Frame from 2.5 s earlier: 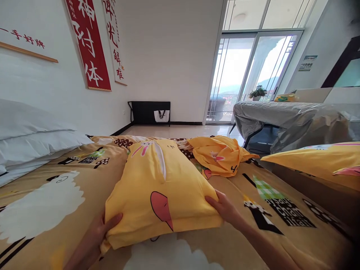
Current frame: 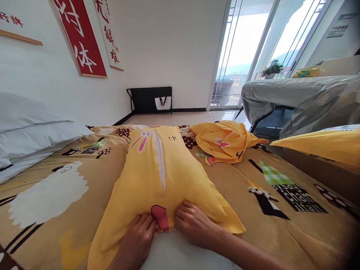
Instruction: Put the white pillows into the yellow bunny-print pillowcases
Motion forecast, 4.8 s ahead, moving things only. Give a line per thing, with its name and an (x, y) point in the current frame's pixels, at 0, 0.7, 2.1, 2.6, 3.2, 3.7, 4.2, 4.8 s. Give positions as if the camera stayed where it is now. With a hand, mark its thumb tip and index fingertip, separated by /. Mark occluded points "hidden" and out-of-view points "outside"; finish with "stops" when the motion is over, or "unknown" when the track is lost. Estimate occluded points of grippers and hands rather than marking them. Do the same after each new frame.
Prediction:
white pillow in yellow bunny-print pillowcase: (160, 180) (162, 180) (163, 179) (157, 155) (165, 127) (118, 111) (140, 179) (152, 180)
left hand: (150, 228)/(157, 230) (116, 221)/(112, 229) unknown
right hand: (178, 222)/(180, 227) (214, 202)/(218, 208) (185, 153)/(187, 158) (208, 142)/(201, 146) (262, 83)/(242, 86) (202, 171)/(189, 171) unknown

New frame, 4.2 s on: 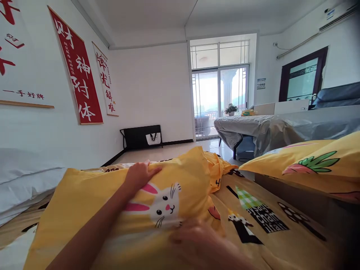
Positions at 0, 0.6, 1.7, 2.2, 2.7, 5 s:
white pillow in yellow bunny-print pillowcase: (121, 214) (130, 213) (134, 220) (135, 217) (137, 213) (133, 223)
left hand: (159, 163)/(147, 167) (128, 163)/(128, 171) unknown

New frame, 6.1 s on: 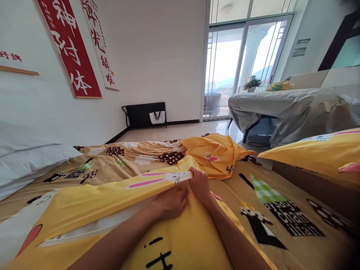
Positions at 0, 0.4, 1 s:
left hand: (188, 198)/(188, 198) (189, 189)/(193, 184) (191, 189)/(195, 181)

